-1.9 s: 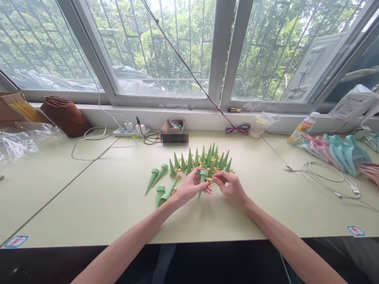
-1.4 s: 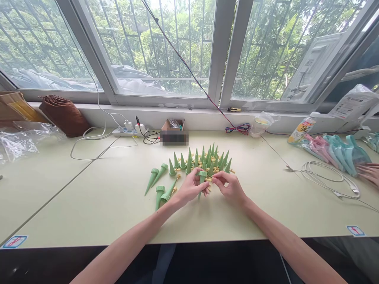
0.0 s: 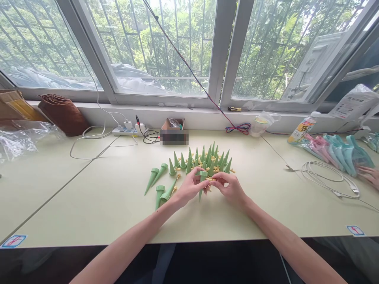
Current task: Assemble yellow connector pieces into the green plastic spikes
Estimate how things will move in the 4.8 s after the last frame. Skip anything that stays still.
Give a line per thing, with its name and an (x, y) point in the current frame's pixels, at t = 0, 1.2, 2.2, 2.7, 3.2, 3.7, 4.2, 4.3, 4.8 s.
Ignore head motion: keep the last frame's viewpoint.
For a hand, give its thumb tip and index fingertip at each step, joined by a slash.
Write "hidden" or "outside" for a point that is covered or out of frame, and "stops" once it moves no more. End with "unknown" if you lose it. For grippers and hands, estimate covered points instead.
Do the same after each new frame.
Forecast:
right hand: (211, 182)/(212, 182) (211, 181)/(211, 183) (214, 178)/(219, 190) (211, 181)/(212, 184) (212, 181)/(212, 187) (213, 180)/(215, 190) (210, 183)/(212, 187) stops

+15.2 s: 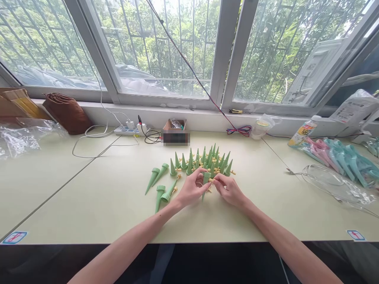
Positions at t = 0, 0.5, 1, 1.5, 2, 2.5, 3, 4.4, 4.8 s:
green plastic spike: (205, 181) (207, 181) (209, 180) (202, 174) stops
green plastic spike: (168, 193) (168, 193) (168, 193) (168, 193) (168, 193) (168, 193) (168, 193) (173, 184) (195, 171)
left hand: (213, 183)/(209, 175) (212, 180)/(211, 173) (213, 185)/(215, 179) (206, 177)/(197, 185) (203, 177)/(197, 182) (204, 180)/(199, 179) (206, 176)/(197, 181) (173, 183)/(174, 182) (200, 171)/(199, 163)
right hand: (214, 180)/(217, 187) (215, 178)/(219, 188) (218, 175)/(220, 187) (218, 174)/(220, 187) (218, 175)/(219, 188) (217, 175)/(218, 188) (216, 176)/(217, 188) (208, 192)/(209, 191) (209, 191)/(209, 189)

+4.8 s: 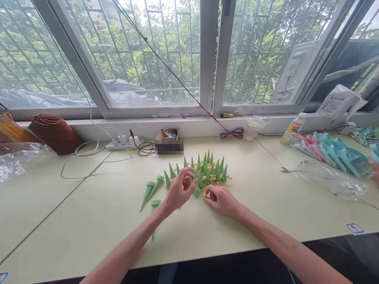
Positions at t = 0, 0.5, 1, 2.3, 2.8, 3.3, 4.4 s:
green plastic spike: (189, 182) (199, 193) (197, 195) (199, 192) (200, 194) (199, 193) (197, 195)
left hand: (195, 181)/(194, 173) (201, 195)/(200, 186) (199, 192)/(199, 186) (201, 187)/(198, 188) (203, 189)/(198, 191) (201, 188)/(199, 190) (200, 189)/(200, 188)
right hand: (207, 200)/(208, 198) (206, 199)/(209, 200) (208, 199)/(206, 196) (215, 191)/(213, 193) (212, 196)/(208, 197) (213, 191)/(209, 192) (208, 195)/(207, 195)

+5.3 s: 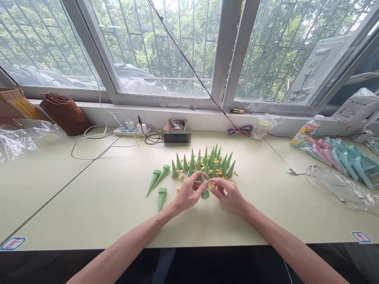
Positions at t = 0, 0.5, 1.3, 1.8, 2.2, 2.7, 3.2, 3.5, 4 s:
green plastic spike: (204, 189) (205, 190) (209, 182) (209, 191) (210, 193) (209, 191) (208, 188) stops
left hand: (208, 181)/(208, 181) (208, 184)/(208, 183) (204, 180)/(206, 181) (209, 183)/(207, 182) (212, 188)/(209, 180) (213, 193)/(211, 183) (211, 188)/(209, 183) (210, 183)/(206, 178) (210, 184)/(207, 179)
right hand: (212, 189)/(209, 183) (212, 190)/(209, 192) (217, 183)/(216, 189) (217, 186)/(213, 188) (218, 186)/(213, 186) (217, 185)/(216, 191) (217, 184)/(216, 191) (213, 189)/(212, 184) (214, 189)/(212, 187)

